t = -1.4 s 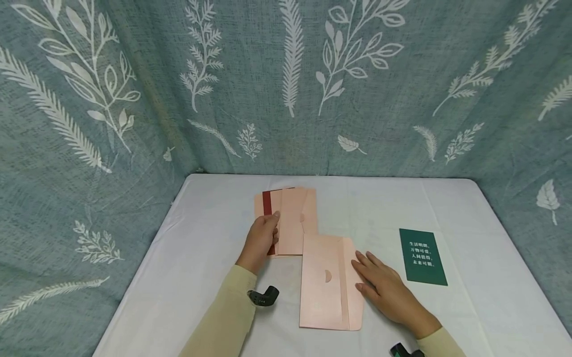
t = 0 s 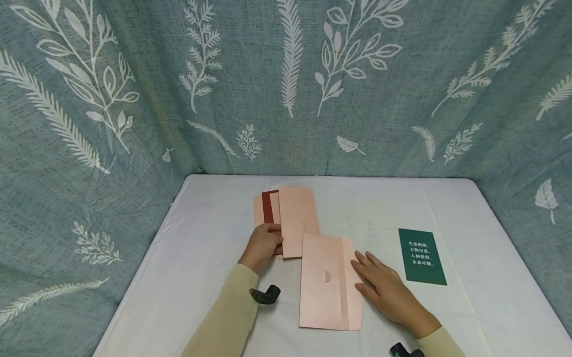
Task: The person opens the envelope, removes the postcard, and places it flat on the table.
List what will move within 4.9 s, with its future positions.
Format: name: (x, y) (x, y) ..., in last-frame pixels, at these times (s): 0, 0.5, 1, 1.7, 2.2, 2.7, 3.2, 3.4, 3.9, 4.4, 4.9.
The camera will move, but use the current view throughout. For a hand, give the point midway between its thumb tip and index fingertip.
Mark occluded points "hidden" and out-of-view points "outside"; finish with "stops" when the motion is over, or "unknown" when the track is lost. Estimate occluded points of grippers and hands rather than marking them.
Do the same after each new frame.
pink envelope: (299, 222) (291, 213) (278, 203) (292, 207) (303, 219) (318, 237) (325, 254) (328, 263) (328, 275) stops
left hand: (272, 230) (267, 224) (257, 218) (267, 221) (277, 232) (287, 247) (294, 263) (296, 269) (297, 281) (295, 280) (299, 261)

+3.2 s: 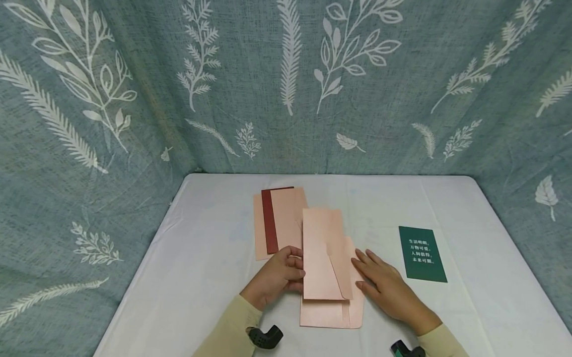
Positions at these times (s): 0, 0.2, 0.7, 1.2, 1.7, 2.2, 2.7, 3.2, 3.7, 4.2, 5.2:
pink envelope: (325, 253) (328, 261) (329, 274) stops
left hand: (294, 261) (297, 267) (298, 280) (295, 278) (299, 260) (314, 286) stops

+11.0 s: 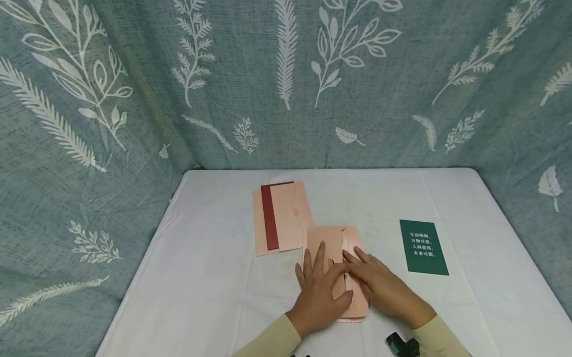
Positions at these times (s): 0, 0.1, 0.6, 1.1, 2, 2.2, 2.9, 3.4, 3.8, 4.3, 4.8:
green postcard with white text: hidden hidden (345, 264) (346, 264) (351, 264) (352, 264) (355, 264) (357, 263) stops

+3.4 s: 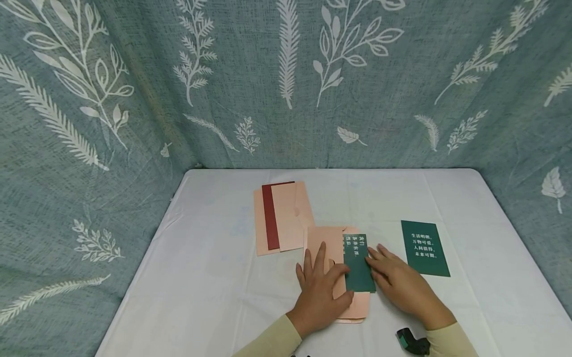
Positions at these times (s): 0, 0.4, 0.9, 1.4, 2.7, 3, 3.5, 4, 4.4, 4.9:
green postcard with white text: (357, 263) (358, 260) (358, 259) (359, 260) (363, 256) (366, 255) (373, 250) (381, 247) (396, 243) (408, 240)
right hand: (354, 262) (357, 257) (371, 241) (363, 247) (365, 250) (369, 248) (376, 245) (385, 242) (398, 239) (412, 238)

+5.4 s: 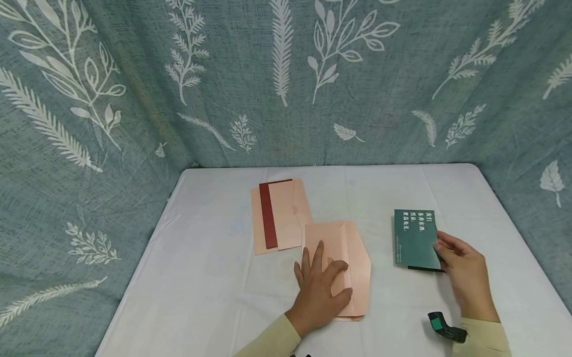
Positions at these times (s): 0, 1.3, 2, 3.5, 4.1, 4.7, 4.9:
right hand: (421, 236) (432, 233) (375, 238) (345, 258) stops

